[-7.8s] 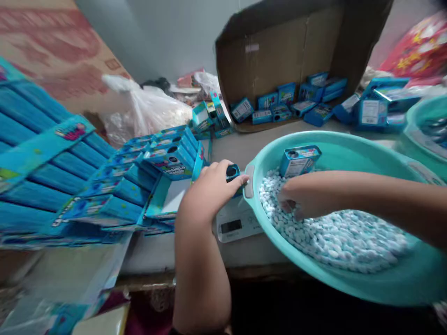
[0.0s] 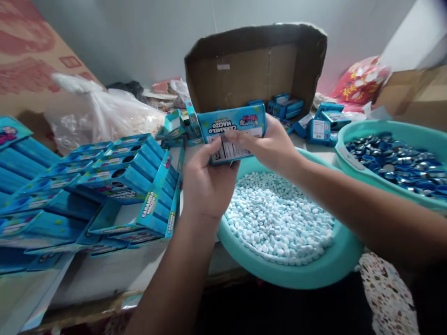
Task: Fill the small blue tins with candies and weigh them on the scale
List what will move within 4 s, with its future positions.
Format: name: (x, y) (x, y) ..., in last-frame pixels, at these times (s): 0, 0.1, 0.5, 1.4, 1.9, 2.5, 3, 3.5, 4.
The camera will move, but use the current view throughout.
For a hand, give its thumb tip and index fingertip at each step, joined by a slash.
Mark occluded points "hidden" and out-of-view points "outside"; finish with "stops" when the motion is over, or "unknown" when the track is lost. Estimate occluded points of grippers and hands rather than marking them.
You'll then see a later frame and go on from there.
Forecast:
small blue candy tin: (233, 133) (238, 130) (242, 130) (236, 150) (247, 133) (181, 176) (186, 188) stops
left hand: (217, 132)/(228, 128) (214, 131)/(230, 127) (226, 150)/(229, 132) (234, 147)/(246, 138) (222, 139)/(247, 134) (182, 188)/(175, 168) (199, 188)/(197, 163) (188, 163)/(189, 158) (127, 153)/(114, 136)
right hand: (225, 131)/(228, 123) (226, 132)/(235, 120) (236, 145)/(240, 81) (237, 155)/(234, 125) (243, 128)/(249, 106) (241, 213)/(237, 196) (248, 195)/(249, 200) (235, 179)/(233, 180) (230, 173)/(229, 175)

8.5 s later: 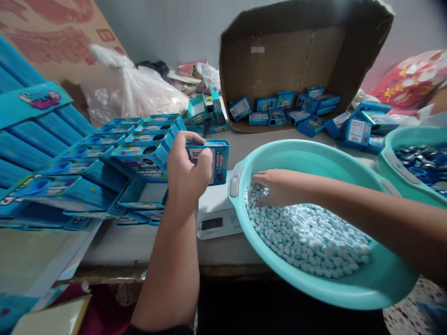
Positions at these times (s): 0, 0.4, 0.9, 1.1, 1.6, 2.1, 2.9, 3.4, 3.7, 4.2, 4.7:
small blue candy tin: (210, 161) (219, 172) (219, 172) (219, 172) (219, 172) (218, 162) (302, 129) (288, 129) (281, 139) (288, 133) (299, 124)
left hand: (206, 152)/(204, 144) (212, 147)/(201, 163) (209, 142)/(210, 145) (205, 140)/(208, 145) (196, 134)/(199, 142) (224, 143)/(210, 154) (264, 133)/(277, 123) (266, 131)/(281, 124) unknown
right hand: (257, 204)/(255, 191) (262, 204)/(262, 197) (264, 188)/(259, 186) (254, 193)/(247, 184) (255, 206)/(252, 197) (255, 185)/(259, 185) (302, 135)/(311, 38) (286, 127)/(287, 75) (288, 124)/(287, 79) (295, 128)/(296, 71) (309, 103)/(311, 71)

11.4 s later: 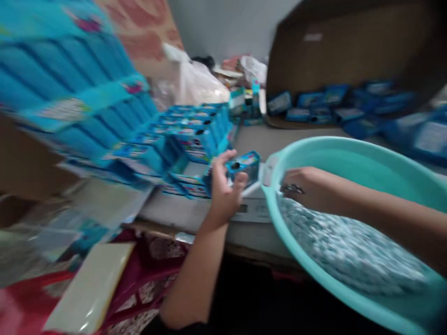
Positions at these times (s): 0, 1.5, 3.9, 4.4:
small blue candy tin: (243, 169) (355, 114) (249, 171) (248, 168)
left hand: (247, 173)/(234, 155) (305, 108)/(310, 115) (248, 175)/(235, 155) (244, 174)/(232, 157)
right hand: (273, 186)/(276, 191) (366, 117)/(376, 69) unknown

